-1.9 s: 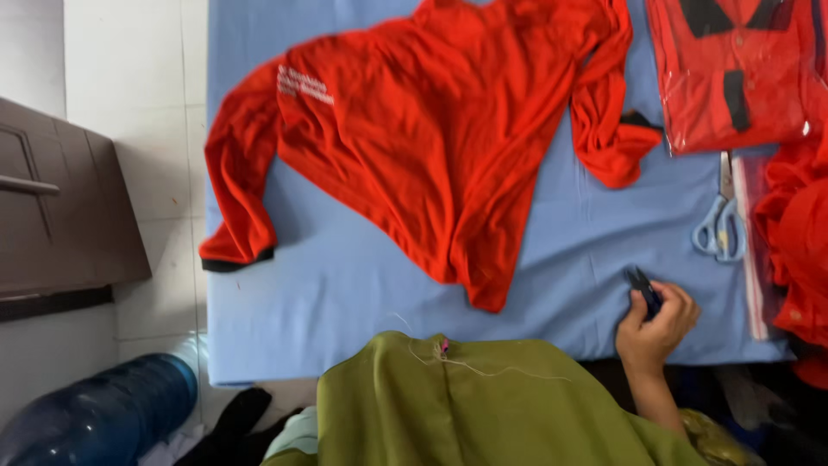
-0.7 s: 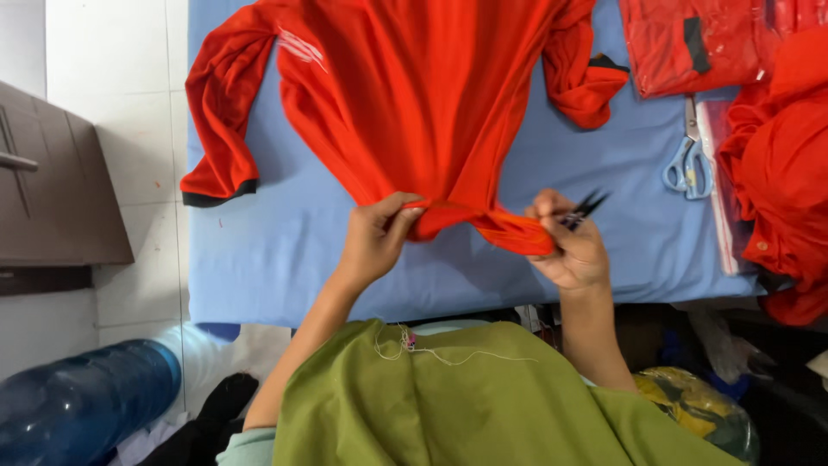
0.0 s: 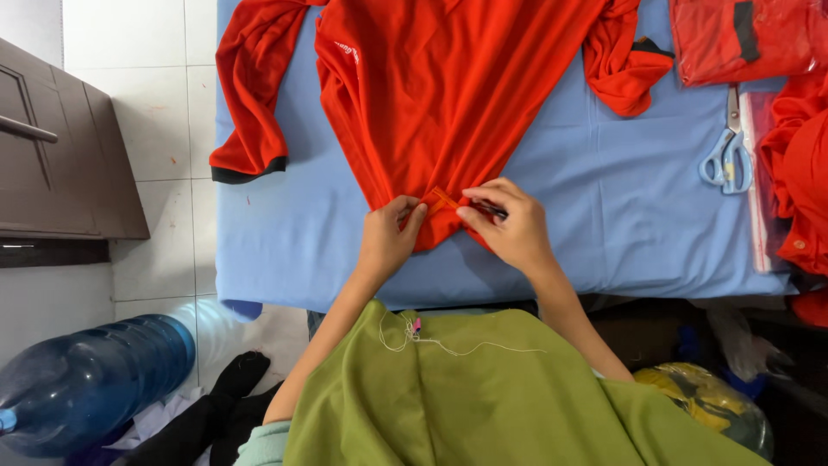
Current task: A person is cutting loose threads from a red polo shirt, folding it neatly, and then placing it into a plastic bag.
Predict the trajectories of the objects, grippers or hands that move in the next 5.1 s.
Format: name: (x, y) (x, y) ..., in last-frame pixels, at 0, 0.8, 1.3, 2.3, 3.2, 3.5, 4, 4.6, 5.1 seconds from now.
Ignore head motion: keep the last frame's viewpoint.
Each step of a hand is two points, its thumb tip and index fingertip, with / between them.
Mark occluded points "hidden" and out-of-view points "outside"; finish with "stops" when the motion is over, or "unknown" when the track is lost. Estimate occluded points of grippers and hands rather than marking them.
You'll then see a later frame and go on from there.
black thread snips: (489, 208) (480, 209) (477, 194) (484, 193) (459, 191) stops
left hand: (427, 213)/(424, 213) (437, 209)/(431, 190) (430, 199)/(434, 196) (443, 196)/(436, 180) (438, 193)/(430, 181) stops
right hand: (461, 218)/(465, 201) (446, 216)/(448, 209) (449, 195)/(449, 196) (454, 199)/(457, 187) (443, 195)/(446, 194) (448, 196)/(451, 198) (449, 194)/(451, 193) (447, 196)/(445, 197) (448, 197)/(447, 200)

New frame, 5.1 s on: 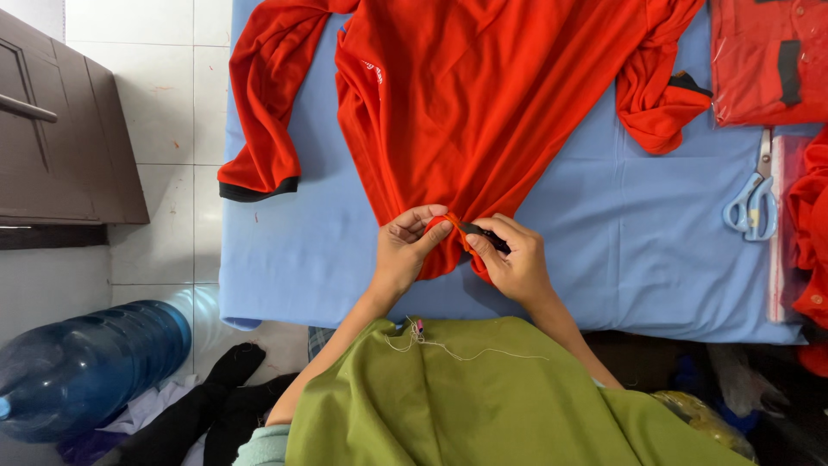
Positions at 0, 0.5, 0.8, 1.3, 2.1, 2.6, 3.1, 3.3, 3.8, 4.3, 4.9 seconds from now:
black thread snips: (485, 236) (490, 245) (509, 251) (544, 225) (512, 239) (505, 236) (509, 236) (505, 237) stops
left hand: (454, 231)/(446, 214) (452, 232)/(444, 215) (455, 231)/(447, 208) (408, 201)/(412, 195) (477, 225)/(483, 226) (484, 242)/(485, 239) (482, 243)/(487, 236) (483, 243)/(489, 237) (479, 242)/(484, 237) (481, 246)/(486, 239) (483, 249)/(487, 242)
right hand: (470, 238)/(468, 239) (473, 248)/(469, 251) (474, 294)/(474, 258) (508, 229)/(507, 223) (518, 240)/(502, 239) (487, 237)/(480, 248) (500, 237)/(490, 249) (492, 237)/(482, 252) (490, 236)/(482, 251) (487, 240)/(482, 252) (486, 242)/(482, 257)

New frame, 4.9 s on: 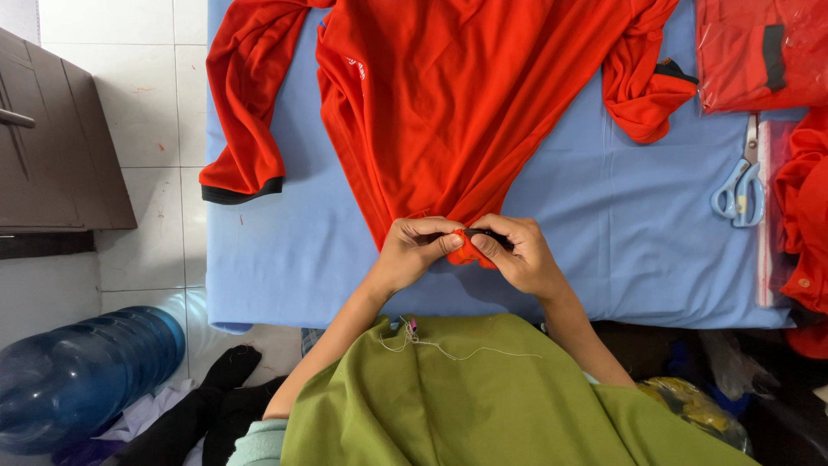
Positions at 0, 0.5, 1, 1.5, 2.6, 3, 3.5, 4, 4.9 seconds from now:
red long-sleeved polo shirt: (442, 88) (444, 88) (445, 87) (442, 87) (531, 120) (523, 104) stops
black thread snips: (490, 237) (514, 237) (496, 240) (520, 227) (597, 212) (623, 207) (505, 199) (443, 169) (441, 168)
left hand: (471, 245)/(475, 238) (457, 231)/(464, 240) (457, 237)/(469, 244) (461, 239)/(473, 247) (348, 158)/(356, 153) (377, 176)/(381, 173) (397, 212)/(390, 193) (412, 186)/(400, 158) (377, 186)/(390, 184)
right hand: (473, 238)/(469, 254) (496, 237)/(486, 247) (482, 241)/(483, 250) (501, 240)/(495, 223) (799, 259)/(801, 264) (598, 189)/(604, 188) (472, 197)/(479, 181) (421, 179)/(417, 171) (410, 182)/(415, 174)

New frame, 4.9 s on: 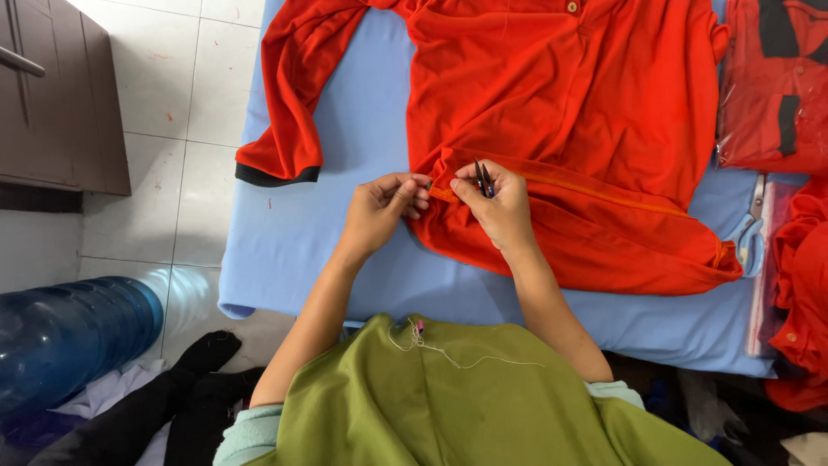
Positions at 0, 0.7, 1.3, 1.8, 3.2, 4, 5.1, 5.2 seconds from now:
black thread snips: (484, 180) (483, 194) (448, 201) (435, 198) (467, 219) (465, 215) (505, 205) (508, 204)
left hand: (417, 188)/(428, 188) (425, 200)/(422, 198) (413, 196)/(413, 199) (414, 199)/(411, 202) (444, 214)/(446, 215) (449, 215)/(448, 217) (439, 209)/(439, 214) (426, 207)/(430, 213)
right hand: (451, 190)/(457, 183) (459, 191)/(460, 184) (433, 207)/(437, 201) (431, 208)/(439, 201) (458, 227)/(467, 232) (461, 220)/(474, 220) (493, 207)/(488, 215) (483, 217)/(487, 213)

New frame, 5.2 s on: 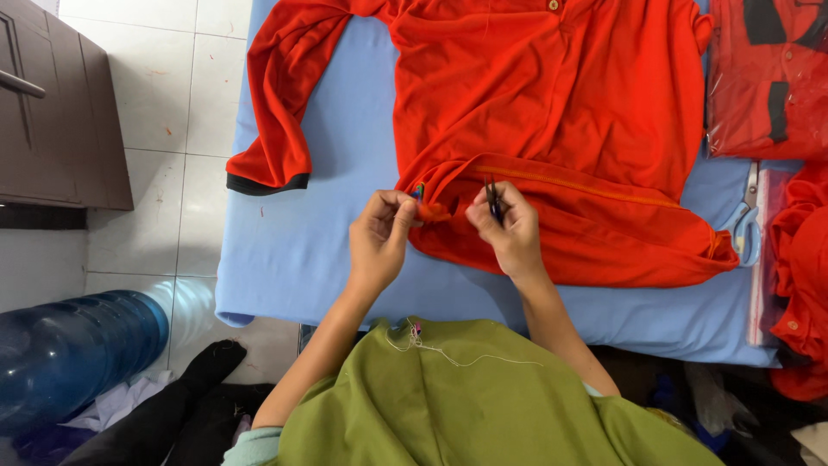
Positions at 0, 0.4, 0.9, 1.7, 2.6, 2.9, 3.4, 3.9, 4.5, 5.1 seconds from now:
black thread snips: (494, 203) (478, 236) (506, 220) (469, 254) (461, 266) (453, 252) (446, 251) (485, 249) (481, 248) (483, 263)
left hand: (412, 209)/(416, 215) (233, 237)/(230, 235) (434, 217)/(425, 218) (412, 234)/(420, 229) (427, 251)/(429, 244) (417, 246)/(421, 242) (423, 252)/(427, 253) (384, 241)/(386, 241) (327, 254)/(306, 236) (435, 257)/(437, 253)
right hand: (470, 217)/(474, 213) (448, 229)/(439, 217) (478, 218)/(482, 212) (441, 251)/(439, 241) (429, 265)/(434, 256) (438, 261)/(446, 257) (438, 257)/(448, 256) (456, 255)/(466, 231) (454, 249)/(458, 246) (458, 261)/(463, 256)

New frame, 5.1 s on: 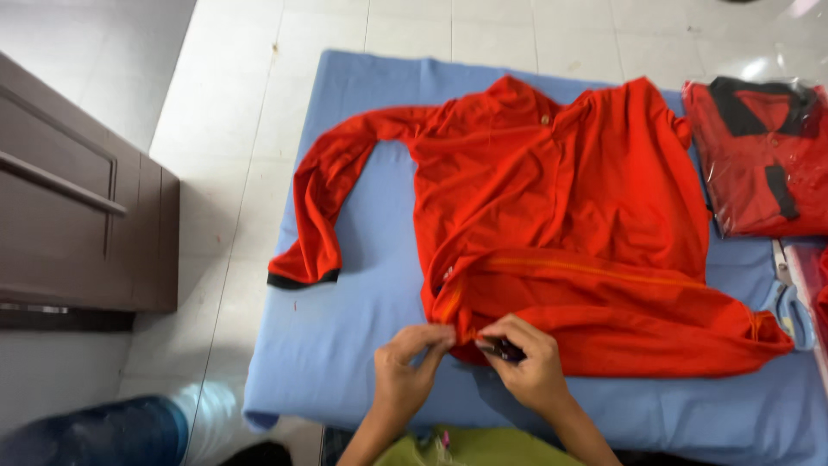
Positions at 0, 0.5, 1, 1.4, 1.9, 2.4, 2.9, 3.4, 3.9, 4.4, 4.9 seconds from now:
red long-sleeved polo shirt: (556, 220) (562, 210) (556, 220) (554, 216) (565, 211) (578, 209) (563, 231) stops
black thread snips: (502, 348) (481, 343) (488, 339) (574, 334) (644, 306) (705, 322) (581, 313) (568, 285) (569, 290) (577, 288) (573, 315)
left hand: (454, 343)/(456, 338) (456, 336)/(456, 337) (462, 358)/(461, 360) (318, 332)/(294, 315) (221, 265)/(247, 270) (259, 279)/(250, 246) (391, 312)/(383, 276) (446, 315)/(435, 298) (442, 282)/(436, 281) (300, 289)/(318, 309) (449, 293)/(431, 277)
right hand: (477, 346)/(481, 341) (477, 345)/(481, 330) (485, 348)/(490, 337) (543, 329)/(551, 331) (641, 285)/(629, 313) (718, 290)/(717, 313) (543, 333)/(530, 298) (542, 279)/(553, 303) (544, 292)/(551, 312) (552, 294)/(559, 309) (542, 318)/(550, 324)

